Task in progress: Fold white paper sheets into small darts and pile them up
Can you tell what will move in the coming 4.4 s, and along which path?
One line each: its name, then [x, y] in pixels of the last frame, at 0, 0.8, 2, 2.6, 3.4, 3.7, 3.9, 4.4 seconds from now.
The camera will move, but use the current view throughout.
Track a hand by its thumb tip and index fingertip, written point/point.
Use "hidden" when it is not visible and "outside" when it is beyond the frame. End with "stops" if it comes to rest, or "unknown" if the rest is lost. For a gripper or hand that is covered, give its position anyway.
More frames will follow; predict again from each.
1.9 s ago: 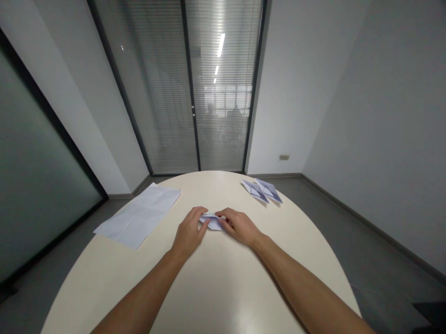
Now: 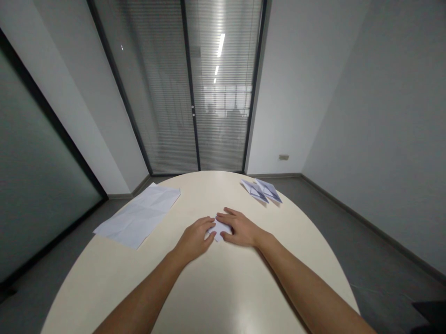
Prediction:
folded white paper boat: [217, 229] [217, 229] [218, 228] [217, 226] [215, 220] [214, 219] stops
left hand: [213, 231]/[217, 225] [213, 235]/[217, 225] [215, 232]/[219, 226] [213, 230]/[215, 224] [208, 219]/[209, 210] [208, 218]/[211, 218] stops
right hand: [223, 235]/[215, 217] [216, 240]/[213, 215] [223, 220]/[220, 217] [221, 221]/[221, 218] [220, 216]/[215, 209] stops

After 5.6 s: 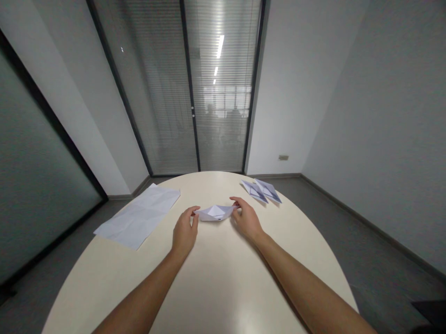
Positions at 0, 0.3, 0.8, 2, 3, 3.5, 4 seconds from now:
left hand: [197, 215]/[199, 209] [195, 215]/[198, 213] [196, 216]/[199, 215] [210, 222]/[212, 223] [209, 228]/[218, 224] [216, 234]/[217, 220] [219, 239]/[217, 220]
right hand: [235, 210]/[230, 199] [238, 211]/[230, 202] [226, 222]/[222, 201] [219, 221]/[215, 220] [223, 220]/[218, 213] [221, 224]/[213, 224] [219, 230]/[218, 214]

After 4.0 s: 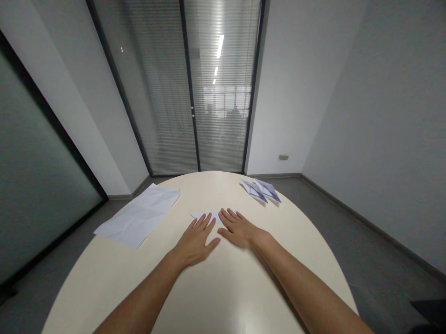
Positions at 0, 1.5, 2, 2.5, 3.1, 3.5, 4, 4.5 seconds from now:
folded white paper boat: [215, 222] [213, 206] [230, 192] [233, 191] [234, 192] [242, 191] stops
white paper sheet: [139, 215] [139, 215] [139, 215] [139, 215] [139, 215] [139, 215] [194, 223] [214, 228]
left hand: [218, 240]/[216, 220] [212, 237]/[207, 218] [212, 237]/[206, 218] [211, 239]/[205, 219] [209, 237]/[204, 219] [182, 220]/[171, 212] [221, 241]/[225, 240] [209, 232]/[203, 217]
right hand: [218, 231]/[218, 215] [238, 209]/[229, 204] [244, 210]/[239, 203] [240, 209]/[242, 200] [239, 208]/[241, 203] [232, 212]/[230, 206] [222, 217]/[216, 208] [221, 221]/[222, 214]

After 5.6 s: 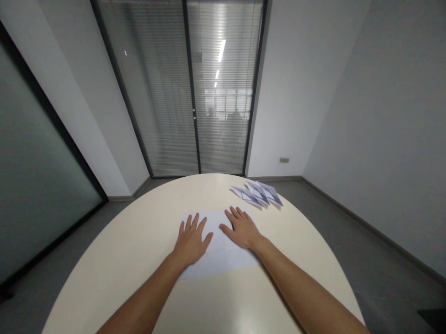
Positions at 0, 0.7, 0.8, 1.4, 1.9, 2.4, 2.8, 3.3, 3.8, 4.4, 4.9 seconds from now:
white paper sheet: [218, 241] [216, 235] [215, 236] [207, 234] [208, 240] [213, 229] [214, 227] [209, 222] [209, 219] stops
right hand: [221, 225]/[226, 211] [214, 235]/[214, 219] [217, 232]/[218, 217] [226, 224]/[225, 215] [224, 226]/[224, 218] [216, 233]/[213, 223] [219, 238]/[216, 222] [221, 240]/[215, 225] [222, 236]/[218, 222] stops

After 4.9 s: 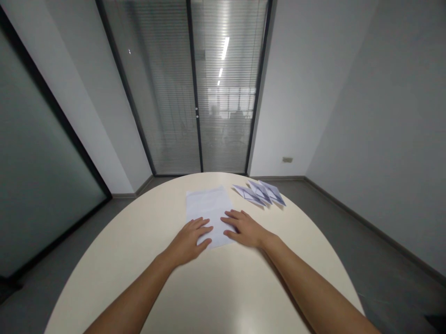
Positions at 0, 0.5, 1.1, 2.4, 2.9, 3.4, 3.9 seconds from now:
left hand: [208, 240]/[213, 229] [209, 240]/[213, 228] [210, 239]/[213, 229] [203, 241]/[205, 239] [198, 229]/[198, 233] [197, 226]/[196, 223] [194, 222]/[192, 220]
right hand: [225, 234]/[221, 219] [223, 234]/[221, 219] [225, 235]/[221, 219] [230, 230]/[227, 234] [233, 225]/[231, 222] [235, 214]/[235, 218] [235, 217]/[234, 217]

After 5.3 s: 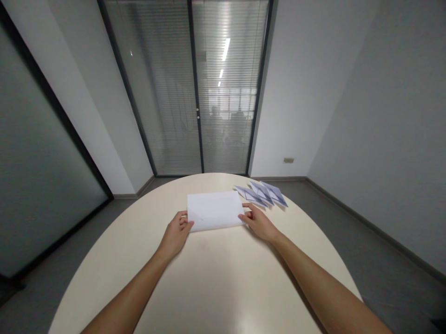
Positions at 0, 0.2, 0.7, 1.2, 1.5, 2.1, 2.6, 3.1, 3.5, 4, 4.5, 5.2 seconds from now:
white paper sheet: [215, 211] [214, 214] [216, 222] [221, 236] [220, 238] [220, 234] [214, 225] [218, 218] [217, 216] [217, 219] [219, 220] [218, 223]
left hand: [195, 220]/[191, 215] [193, 222]/[188, 211] [200, 228]/[199, 210] [218, 246]/[218, 223] [220, 248]/[219, 226] [215, 242]/[213, 223] [207, 234]/[203, 220] [211, 236]/[214, 230] [206, 229]/[209, 231] [200, 223]/[203, 226] [193, 216]/[196, 220] [193, 221]/[195, 219]
right hand: [239, 215]/[240, 209] [239, 216]/[239, 206] [237, 220]/[235, 207] [225, 229]/[220, 215] [224, 234]/[222, 217] [227, 240]/[220, 222] [229, 239]/[222, 226] [228, 229]/[225, 229] [231, 230]/[228, 228] [237, 218]/[236, 216] [241, 209]/[239, 209] [240, 210]/[242, 199]

